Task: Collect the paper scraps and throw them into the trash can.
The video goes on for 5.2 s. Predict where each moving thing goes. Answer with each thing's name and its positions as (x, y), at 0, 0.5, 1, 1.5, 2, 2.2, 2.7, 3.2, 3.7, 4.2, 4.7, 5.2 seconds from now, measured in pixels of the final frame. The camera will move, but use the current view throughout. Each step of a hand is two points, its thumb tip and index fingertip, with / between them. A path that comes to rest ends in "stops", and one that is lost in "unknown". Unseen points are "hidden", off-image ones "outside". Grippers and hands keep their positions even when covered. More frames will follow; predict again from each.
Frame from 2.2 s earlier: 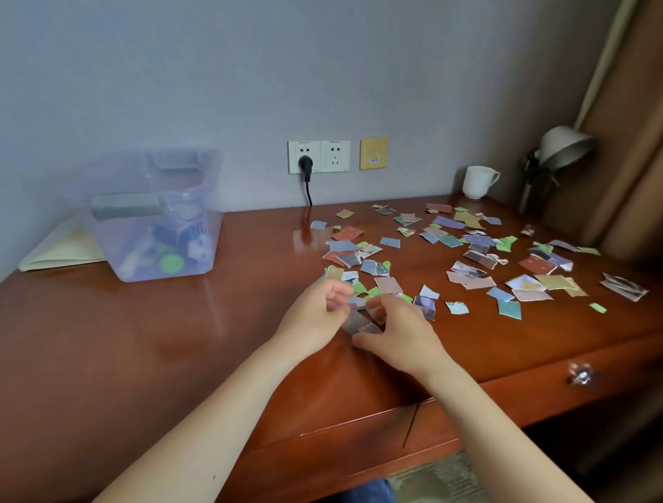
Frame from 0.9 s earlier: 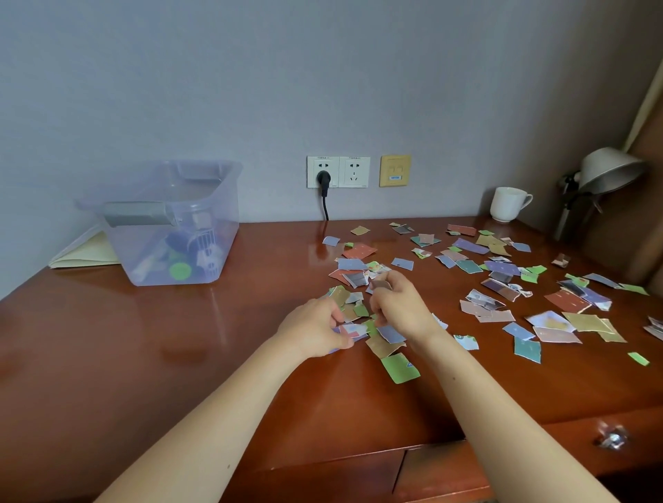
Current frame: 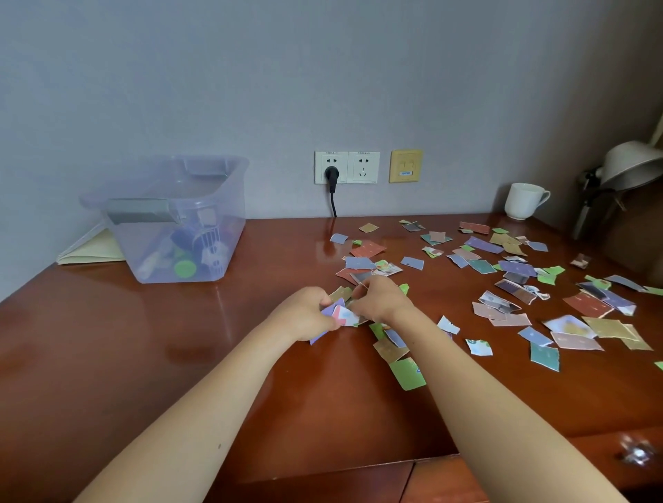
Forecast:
bunch of purple, white and green paper scraps: (334, 316) (337, 305) (341, 305) (323, 292) (229, 309) (135, 356) outside outside outside outside outside outside
bunch of grey and brown paper scraps: (358, 291) (362, 292) (365, 293) (361, 275) (272, 291) (194, 324) outside outside outside outside outside outside
left hand: (340, 321)/(331, 318) (340, 305)/(329, 295) (346, 315)/(329, 301) (328, 291)/(325, 289) (232, 302)/(247, 297) (141, 341)/(156, 336) outside outside outside outside outside outside
right hand: (357, 310)/(353, 304) (359, 308)/(352, 299) (362, 305)/(352, 295) (352, 293)/(347, 268) (255, 305)/(235, 286) (171, 339)/(141, 327) outside outside outside outside outside outside

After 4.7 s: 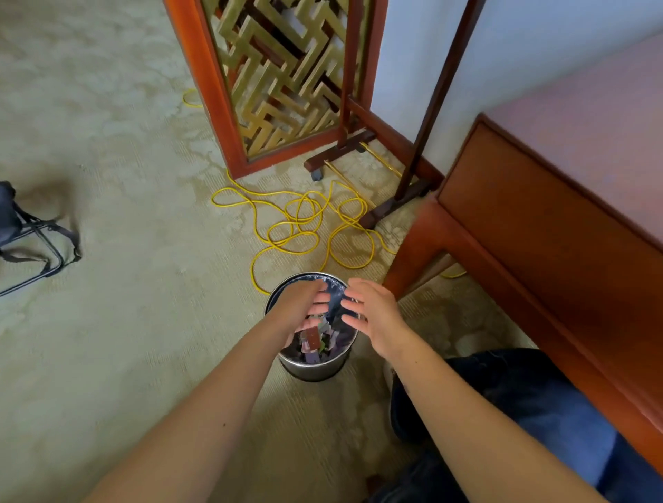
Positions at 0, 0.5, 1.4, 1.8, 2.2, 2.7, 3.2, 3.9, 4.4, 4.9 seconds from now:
left hand: (324, 281)/(334, 289) (429, 200)/(442, 207) unknown
right hand: (352, 286)/(347, 284) (477, 230)/(472, 206) unknown

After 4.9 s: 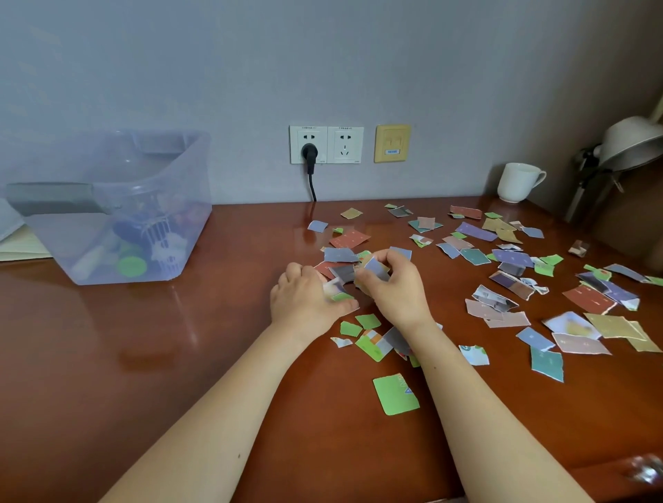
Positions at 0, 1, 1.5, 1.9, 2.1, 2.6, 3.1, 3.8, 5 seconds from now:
bunch of pink and lilac paper scraps: (334, 292) (323, 298) (312, 319) (313, 322) (310, 322) (310, 330) (320, 335) (315, 331) (235, 309)
bunch of tan and blue paper scraps: (373, 270) (364, 281) (382, 262) (380, 269) (371, 273) (361, 292) (361, 295) (361, 299) (296, 264)
left hand: (356, 296)/(317, 278) (323, 271)/(324, 266) (307, 279)/(322, 269) (311, 279)/(328, 272) (309, 278)/(325, 271) (312, 272)/(327, 269) (335, 273)/(344, 274) (326, 266)/(337, 268) (233, 232)/(233, 249)
right hand: (360, 267)/(365, 267) (354, 288)/(361, 280) (370, 266)/(375, 270) (372, 271)/(363, 259) (354, 279)/(361, 277) (349, 304)/(353, 288) (352, 308)/(353, 291) (348, 303)/(348, 301) (275, 242)/(277, 243)

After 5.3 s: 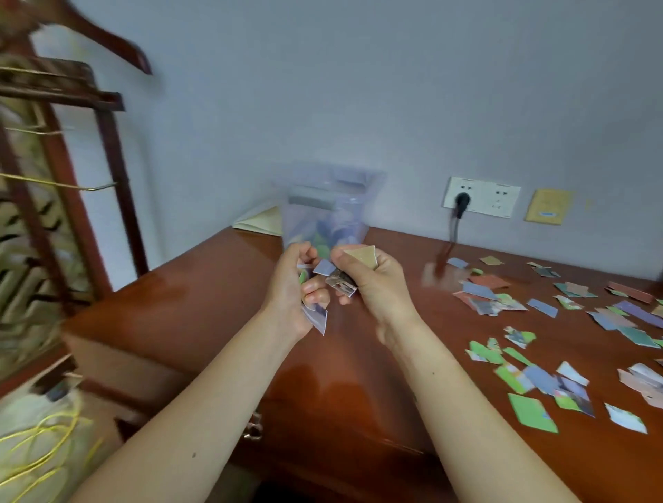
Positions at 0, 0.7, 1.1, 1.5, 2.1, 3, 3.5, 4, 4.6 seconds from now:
bunch of pink and lilac paper scraps: (312, 304) outside outside outside outside hidden hidden hidden hidden
bunch of tan and blue paper scraps: (346, 270) outside outside outside outside hidden hidden hidden hidden
bunch of small green patterned paper scraps: (513, 378) (513, 378) (513, 378) (513, 378) (513, 378) (513, 378) (506, 373) (500, 369) (503, 363)
left hand: (315, 248)/(311, 261) outside outside outside outside (302, 295)/(313, 290) (485, 334)/(502, 332) (521, 377)/(534, 365) (522, 386)/(518, 364)
right hand: (331, 252)/(333, 255) outside outside outside (27, 456)/(18, 448) (335, 326)/(330, 312) (525, 365)/(519, 347) (520, 411)/(525, 388) (520, 402)/(535, 386)

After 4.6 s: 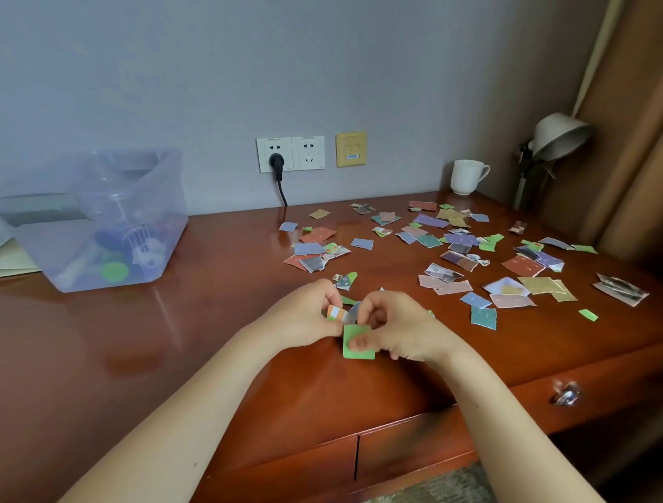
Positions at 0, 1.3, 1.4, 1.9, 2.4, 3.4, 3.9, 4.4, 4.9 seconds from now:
bunch of small green patterned paper scraps: (336, 312) (319, 304) (319, 302) (289, 283) (291, 287) (295, 296) hidden hidden hidden
bunch of green and grey-blue paper scraps: (358, 342) (354, 308) (352, 298) (360, 283) (362, 286) (365, 293) hidden hidden hidden
left hand: (350, 328)/(342, 310) (334, 304)/(315, 309) (333, 301)/(318, 304) (308, 269)/(311, 263) (329, 290)/(327, 273) (310, 270)/(316, 276) (325, 317)/(322, 313) (318, 326)/(315, 320) (321, 323)/(316, 326)
right hand: (347, 347)/(356, 326) (348, 322)/(351, 295) (342, 312)/(345, 291) (344, 270)/(346, 263) (343, 302)/(332, 290) (343, 275)/(347, 278) (351, 317)/(347, 310) (352, 317)/(349, 320) (353, 316)/(351, 320)

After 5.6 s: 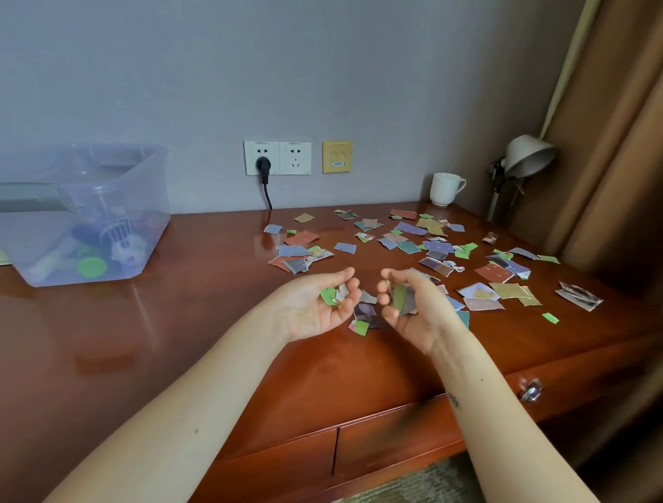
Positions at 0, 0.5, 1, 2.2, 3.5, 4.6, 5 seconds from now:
bunch of small green patterned paper scraps: (334, 295) (363, 312) (365, 314) (339, 287) (335, 280) (328, 255) (307, 278)
bunch of green and grey-blue paper scraps: (402, 298) (399, 317) (396, 315) (392, 296) hidden hidden (369, 294)
left hand: (352, 276)/(360, 275) (379, 322)/(369, 302) (374, 327)/(358, 302) (350, 282)/(351, 283) (332, 282)/(318, 289) (335, 259)/(332, 264) (321, 263)/(323, 261)
right hand: (388, 277)/(377, 277) (396, 307)/(397, 297) (393, 315)/(394, 315) (382, 303)/(379, 294) (367, 284)/(365, 281) (362, 309)/(362, 317) (351, 282)/(354, 279)

